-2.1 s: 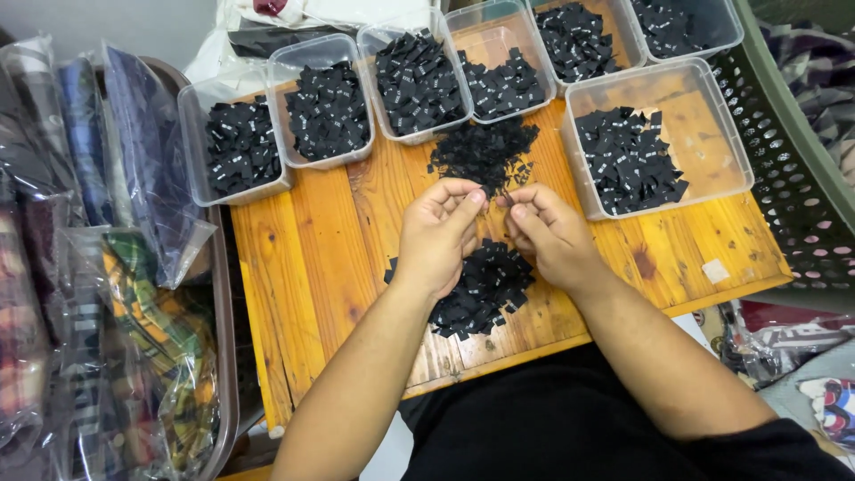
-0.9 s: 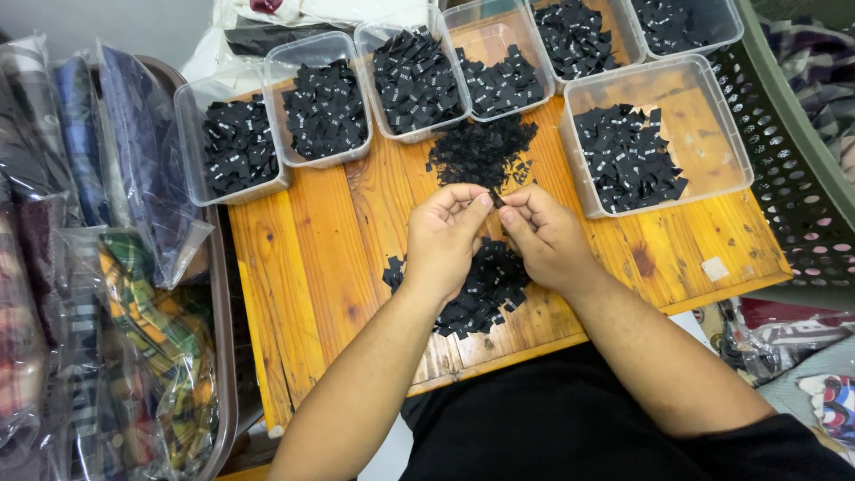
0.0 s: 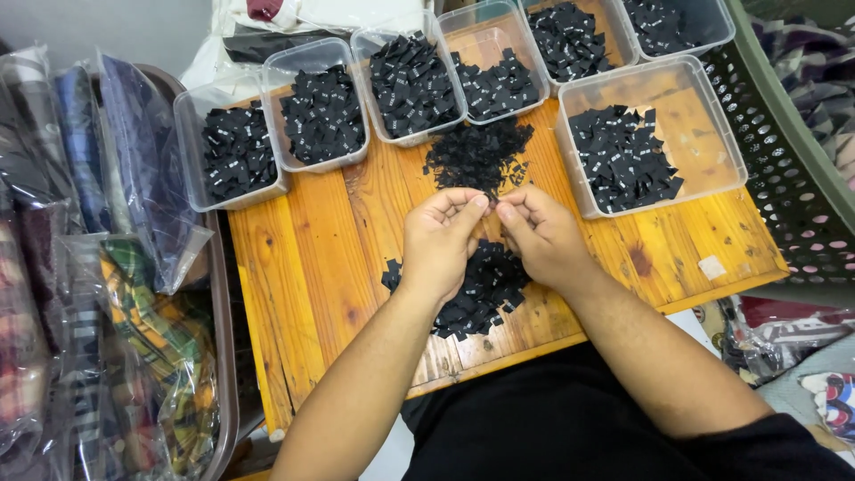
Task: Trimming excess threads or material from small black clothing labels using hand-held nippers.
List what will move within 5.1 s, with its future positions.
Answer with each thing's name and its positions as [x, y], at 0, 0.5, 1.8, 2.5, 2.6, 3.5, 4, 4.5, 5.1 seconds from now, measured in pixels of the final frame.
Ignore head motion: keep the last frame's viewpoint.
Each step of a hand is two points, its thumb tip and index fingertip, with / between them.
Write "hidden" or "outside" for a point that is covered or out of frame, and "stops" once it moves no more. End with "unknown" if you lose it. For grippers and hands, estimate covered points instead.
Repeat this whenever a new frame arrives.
metal thread nippers: [496, 202] [785, 443] [621, 221] [552, 188] [552, 186] [553, 182] [557, 183] [514, 196] [506, 207]
left hand: [482, 200]/[485, 196] [475, 194]/[481, 189] [484, 203]/[487, 185] [489, 217]/[484, 184] [486, 210]/[480, 179] [489, 211]/[485, 180] [492, 213]/[488, 186] [475, 201]/[475, 191] [475, 201]/[475, 192]
right hand: [507, 204]/[492, 204] outside [568, 247]/[613, 220] [502, 206]/[538, 188] [502, 208]/[538, 189] [506, 201]/[542, 187] [507, 202]/[546, 185] [526, 186]/[503, 186] [500, 211]/[498, 194]

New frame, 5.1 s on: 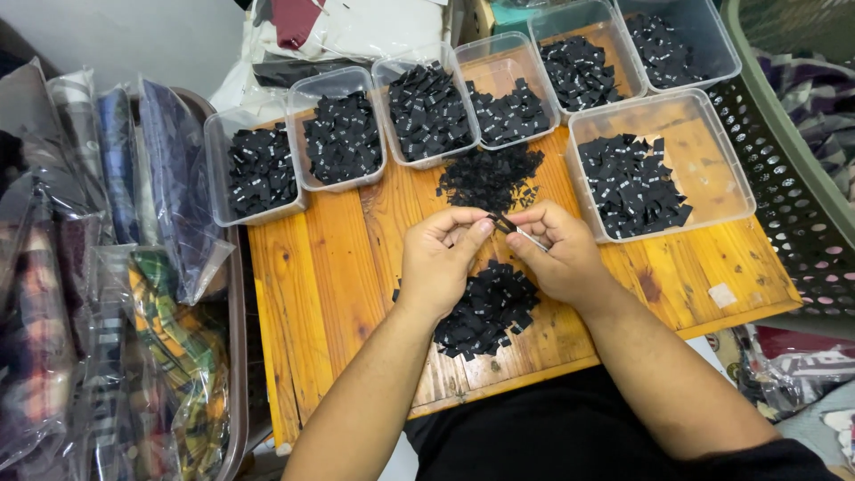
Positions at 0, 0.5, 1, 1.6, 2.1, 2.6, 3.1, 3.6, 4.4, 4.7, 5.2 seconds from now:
metal thread nippers: [514, 230] [515, 231] [511, 229] [514, 228] [530, 218] [601, 206] [488, 266] [518, 221] [511, 217] [510, 226] [511, 228]
small black clothing label: [492, 218] [495, 222] [491, 220] [493, 220] [496, 216] [568, 190] hidden hidden hidden hidden hidden
small black clothing label: hidden hidden hidden hidden hidden [454, 245] [461, 249] [489, 216] [483, 215] [489, 217] [490, 219]
left hand: [485, 223]/[484, 214] [488, 227]/[488, 219] [483, 223]/[485, 218] [486, 222]/[486, 216] [490, 229]/[492, 211] [451, 211]/[482, 195] [428, 211]/[483, 185] [478, 219]/[484, 196] [477, 218]/[478, 206] [480, 218]/[483, 210] [481, 220]/[484, 213]
right hand: [509, 234]/[507, 217] [509, 235]/[508, 220] [504, 231]/[504, 220] [505, 226]/[505, 223] [509, 219]/[508, 208] [576, 200]/[581, 191] [472, 264]/[471, 244] [490, 223]/[487, 220] [516, 221]/[507, 201] [512, 232]/[507, 214] [509, 231]/[505, 215]

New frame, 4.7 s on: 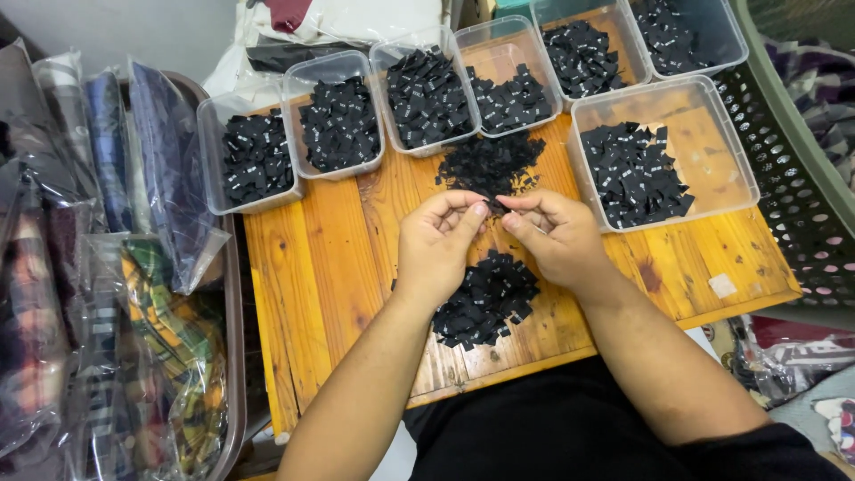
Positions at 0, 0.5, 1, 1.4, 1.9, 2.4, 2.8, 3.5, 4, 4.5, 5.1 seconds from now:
metal thread nippers: [512, 214] [513, 216] [512, 217] [513, 218] [514, 217] [513, 201] [522, 189] [518, 192] [508, 214] [510, 215] [527, 210]
right hand: [514, 220]/[509, 202] [510, 219]/[507, 203] [508, 220]/[504, 207] [509, 220]/[507, 208] [508, 216]/[505, 210] [517, 205]/[510, 190] [524, 196]/[521, 170] [518, 200]/[510, 167] [507, 216]/[501, 201] [506, 217]/[501, 205] [501, 209]/[500, 198]

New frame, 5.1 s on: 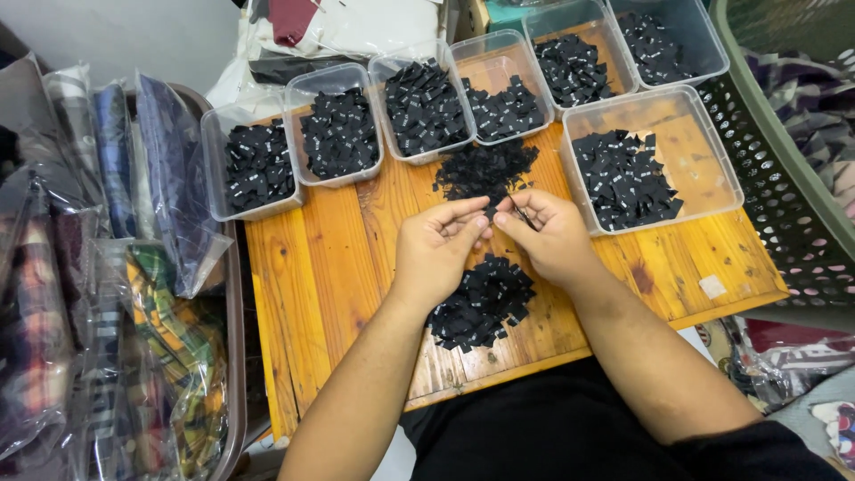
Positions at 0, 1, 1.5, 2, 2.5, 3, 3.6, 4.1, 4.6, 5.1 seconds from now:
metal thread nippers: [521, 214] [612, 212] [526, 235] [535, 229] [532, 226] [523, 217] [508, 224] stops
small black clothing label: hidden hidden [493, 249] [500, 250] [500, 237] [493, 217] stops
left hand: [483, 220]/[486, 200] [485, 261]/[488, 264] [485, 254]/[488, 250] [484, 259]/[492, 250] [495, 247]/[498, 228] [486, 221]/[489, 212] [484, 219]/[484, 209] [487, 221]/[489, 211] stops
right hand: [496, 213]/[495, 203] [595, 196]/[590, 169] [508, 242]/[504, 224] [515, 245]/[511, 241] [506, 238]/[505, 232] [532, 220]/[519, 207] [512, 235]/[509, 218] stops

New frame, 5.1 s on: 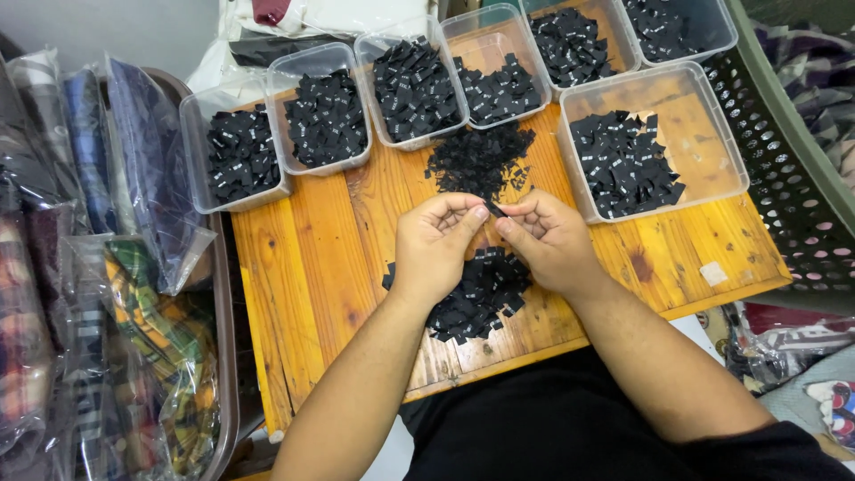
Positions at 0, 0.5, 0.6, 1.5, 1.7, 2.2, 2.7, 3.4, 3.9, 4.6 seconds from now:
metal thread nippers: [501, 214] [497, 210] [502, 205] [507, 196] [506, 197] [505, 200] [526, 211] [501, 206] stops
small black clothing label: [488, 204] [485, 205] [483, 204] [470, 198] [472, 200] [468, 202] [493, 208] [477, 197] stops
left hand: [484, 210]/[484, 202] [479, 209]/[480, 206] [476, 207]/[475, 200] [462, 197]/[453, 190] [468, 200]/[456, 185] [473, 208]/[471, 181] [489, 210]/[489, 199] [472, 199]/[475, 192] [475, 201]/[479, 196] [482, 206]/[484, 200]
right hand: [506, 219]/[503, 208] [500, 215]/[498, 211] [506, 209]/[502, 203] [510, 203]/[507, 192] [510, 205]/[506, 192] [514, 206]/[504, 191] [500, 215]/[500, 200] stops

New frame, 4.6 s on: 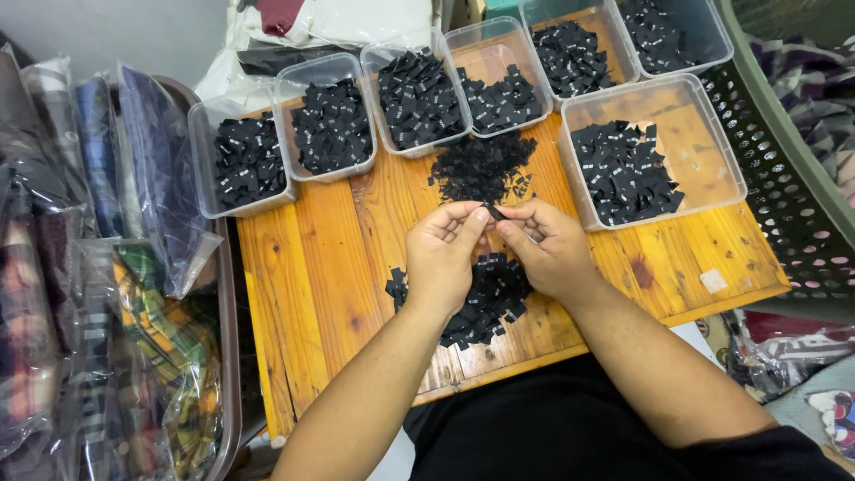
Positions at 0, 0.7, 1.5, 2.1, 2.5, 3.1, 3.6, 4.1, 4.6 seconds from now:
metal thread nippers: [501, 216] [504, 211] [502, 219] [517, 203] [536, 225] [643, 177] [606, 225] [507, 218] [515, 228]
small black clothing label: [486, 207] [485, 206] [488, 211] [489, 206] [502, 222] hidden hidden hidden hidden
small black clothing label: hidden hidden hidden hidden hidden [486, 260] [495, 240] [487, 215] [488, 213]
left hand: [485, 213]/[487, 207] [479, 208]/[481, 201] [484, 215]/[483, 208] [482, 213]/[487, 197] [490, 223]/[498, 202] [494, 270]/[486, 259] [489, 255]/[497, 236] [486, 219]/[489, 212] [486, 219]/[488, 217]
right hand: [502, 221]/[500, 207] [512, 219]/[507, 207] [502, 221]/[498, 211] [512, 212]/[507, 195] [512, 221]/[514, 214] [642, 178]/[633, 162] [563, 219]/[563, 193] [519, 226]/[513, 213] [514, 231]/[511, 221]

